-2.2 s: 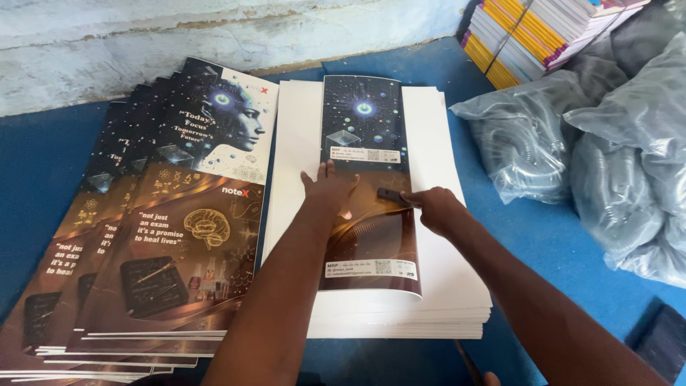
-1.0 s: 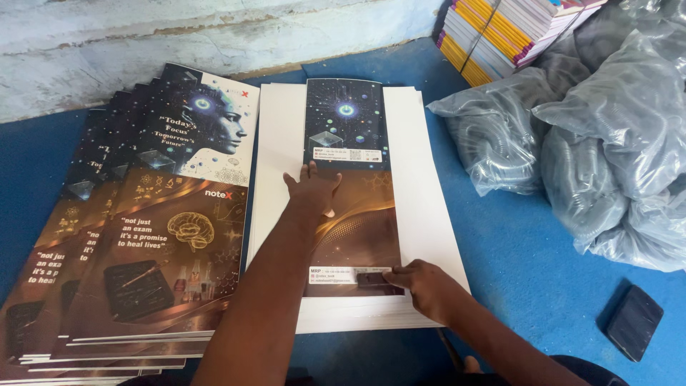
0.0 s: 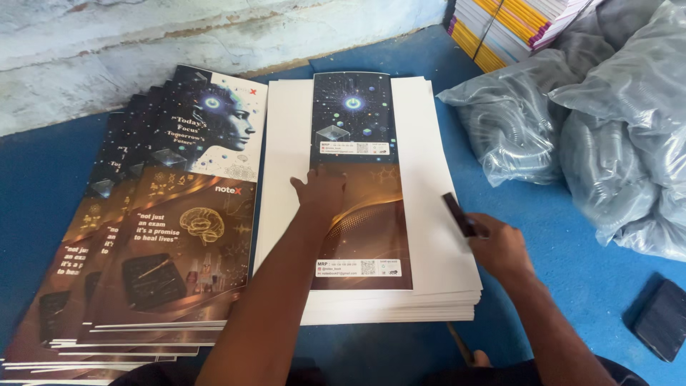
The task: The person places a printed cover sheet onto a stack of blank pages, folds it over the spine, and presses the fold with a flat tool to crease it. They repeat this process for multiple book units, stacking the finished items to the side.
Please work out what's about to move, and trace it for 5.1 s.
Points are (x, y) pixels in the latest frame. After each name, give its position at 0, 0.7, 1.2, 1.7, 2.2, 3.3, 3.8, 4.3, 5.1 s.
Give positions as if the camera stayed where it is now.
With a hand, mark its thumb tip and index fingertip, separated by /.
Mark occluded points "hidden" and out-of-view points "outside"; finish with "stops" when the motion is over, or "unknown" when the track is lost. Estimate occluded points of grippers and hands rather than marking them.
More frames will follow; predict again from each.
dark flat creasing tool: (459, 216) (485, 245) stops
printed notebook cover sheet: (359, 180) (359, 182) (360, 185) (347, 176) (304, 168) (200, 195) (193, 188) stops
printed notebook cover sheet: (421, 188) (421, 188) (421, 188) (421, 188) (421, 188) (357, 187) (359, 186) (363, 185) (377, 189)
left hand: (341, 185)/(343, 173) (343, 231)/(338, 202) (392, 232)/(355, 206) (390, 202)/(376, 183) (293, 166)/(278, 128) (146, 218)/(144, 199) (234, 219)/(225, 200) (277, 238)/(262, 217) (286, 230)/(277, 233)
right hand: (471, 241)/(470, 214) (444, 240)/(452, 224) (403, 261)/(404, 233) (400, 265)/(389, 225) (400, 261)/(411, 222) (426, 252)/(463, 236) (448, 238)/(465, 229) (458, 225)/(464, 217) (475, 228)/(480, 212)

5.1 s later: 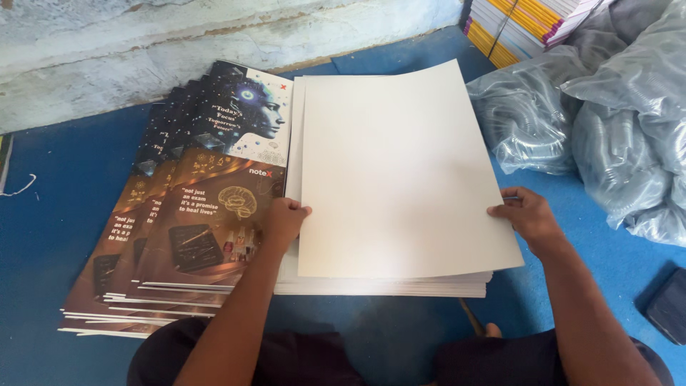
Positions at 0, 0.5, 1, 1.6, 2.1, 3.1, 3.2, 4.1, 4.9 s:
printed notebook cover sheet: (397, 172) (424, 171) (422, 176) (415, 166) (388, 157) (383, 161) (381, 162) (375, 167) (374, 168)
left hand: (310, 209)/(302, 212) (338, 209)/(328, 212) (342, 206)/(338, 208) (350, 203)/(350, 200) (356, 158)/(352, 187) (362, 189)/(348, 187) (359, 190)/(346, 189) (351, 187)/(339, 187) (351, 187)/(339, 187)
right hand: (490, 208)/(495, 195) (531, 176)/(527, 175) (479, 181)/(491, 172) (384, 213)/(403, 184) (359, 226)/(368, 202) (396, 169)/(415, 137) (394, 171)/(414, 139) (384, 181)/(404, 145) (381, 182)/(401, 148)

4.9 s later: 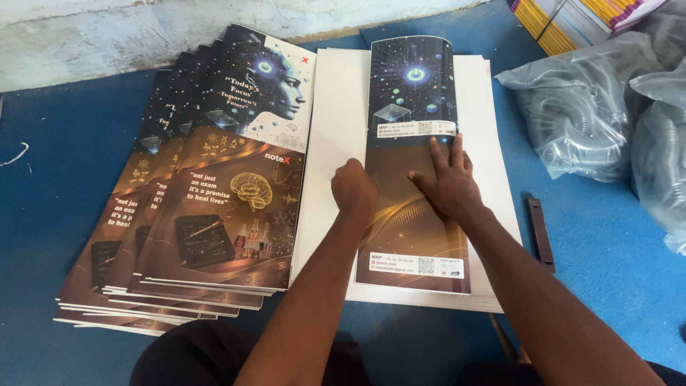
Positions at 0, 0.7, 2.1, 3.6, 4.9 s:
dark flat creasing tool: (540, 234) (540, 234) (542, 237) (440, 158) (445, 60)
left hand: (375, 178)/(362, 178) (389, 182)/(386, 170) (395, 197)/(387, 158) (397, 172)/(399, 158) (399, 181)/(409, 149)
right hand: (409, 176)/(434, 138) (408, 176)/(430, 142) (514, 204)/(528, 187) (467, 174)/(441, 162) (462, 84)/(448, 69)

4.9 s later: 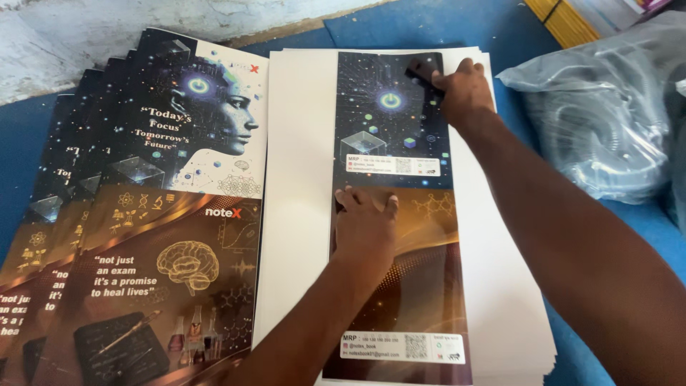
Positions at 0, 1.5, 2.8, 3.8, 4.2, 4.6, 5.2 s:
dark flat creasing tool: (431, 75) (422, 134) (421, 208) (419, 314) (421, 354) (443, 332) (560, 249)
printed notebook cover sheet: (394, 198) (391, 197) (383, 189) (386, 192) (386, 192) (388, 195) (385, 190)
left hand: (380, 240)/(391, 195) (378, 237)/(388, 193) (372, 199)/(376, 176) (376, 194)/(376, 177) (373, 205)/(377, 176) (374, 199)/(377, 176) (372, 204)/(375, 179)
right hand: (452, 96)/(434, 77) (438, 140)/(428, 129) (455, 213)/(429, 200) (464, 316)/(426, 297) (473, 356)/(431, 334) (478, 334)/(452, 314) (565, 279)/(567, 247)

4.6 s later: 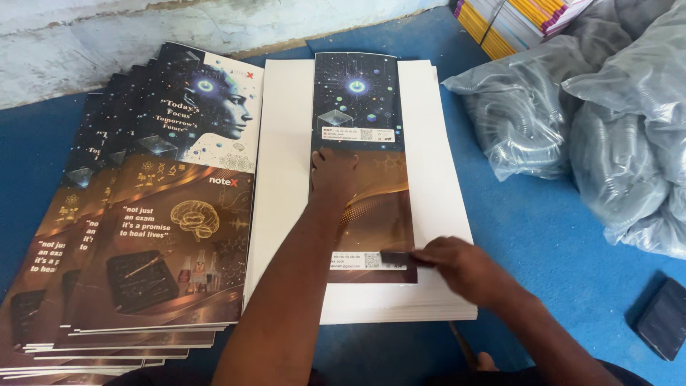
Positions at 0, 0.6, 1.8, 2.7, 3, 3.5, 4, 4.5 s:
dark flat creasing tool: (403, 258) (502, 208) (507, 257) stops
printed notebook cover sheet: (362, 166) (361, 167) (356, 170) (237, 135) (186, 162) (174, 175) (184, 173) (184, 173)
printed notebook cover sheet: (431, 182) (431, 182) (431, 182) (431, 182) (431, 182) (431, 182) (431, 182) (358, 186)
left hand: (352, 175)/(355, 157) (351, 179)/(353, 159) (429, 181)/(391, 171) (229, 143)/(208, 120) (153, 152)/(144, 142) (138, 190)/(119, 154) (195, 189)/(185, 173) (287, 222)/(274, 201)
right hand: (431, 264)/(412, 251) (503, 233)/(505, 209) (407, 220)/(398, 202) (390, 241)/(394, 215) (390, 243)/(393, 217) (389, 242)/(391, 218) (400, 233)/(404, 214) (435, 223)/(473, 206)

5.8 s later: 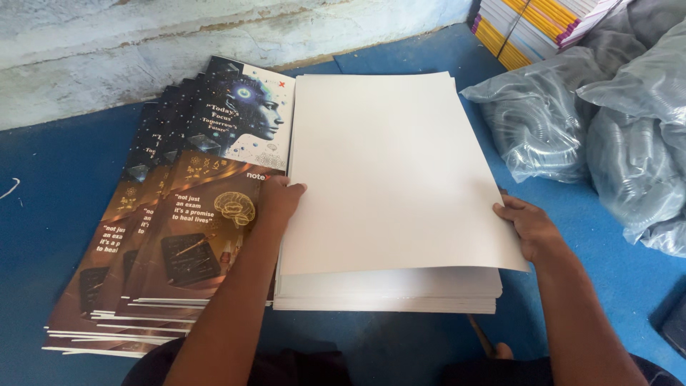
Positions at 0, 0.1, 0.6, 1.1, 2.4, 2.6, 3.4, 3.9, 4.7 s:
printed notebook cover sheet: (388, 169) (389, 173) (417, 178) (412, 181) (394, 165) (395, 164) (388, 169) (383, 176) (379, 178)
left hand: (305, 186)/(291, 181) (301, 192)/(290, 183) (327, 195)/(317, 178) (336, 196)/(326, 180) (350, 179)/(347, 182) (357, 176)/(348, 185) (353, 182)/(343, 190) (341, 188)/(330, 186) (337, 190)/(330, 188)
right hand: (495, 207)/(496, 200) (497, 206)/(498, 200) (518, 183)/(515, 188) (466, 180)/(481, 177) (356, 241)/(369, 205) (354, 239)/(364, 200) (398, 173)/(419, 142) (387, 181)/(407, 147) (380, 186)/(399, 150)

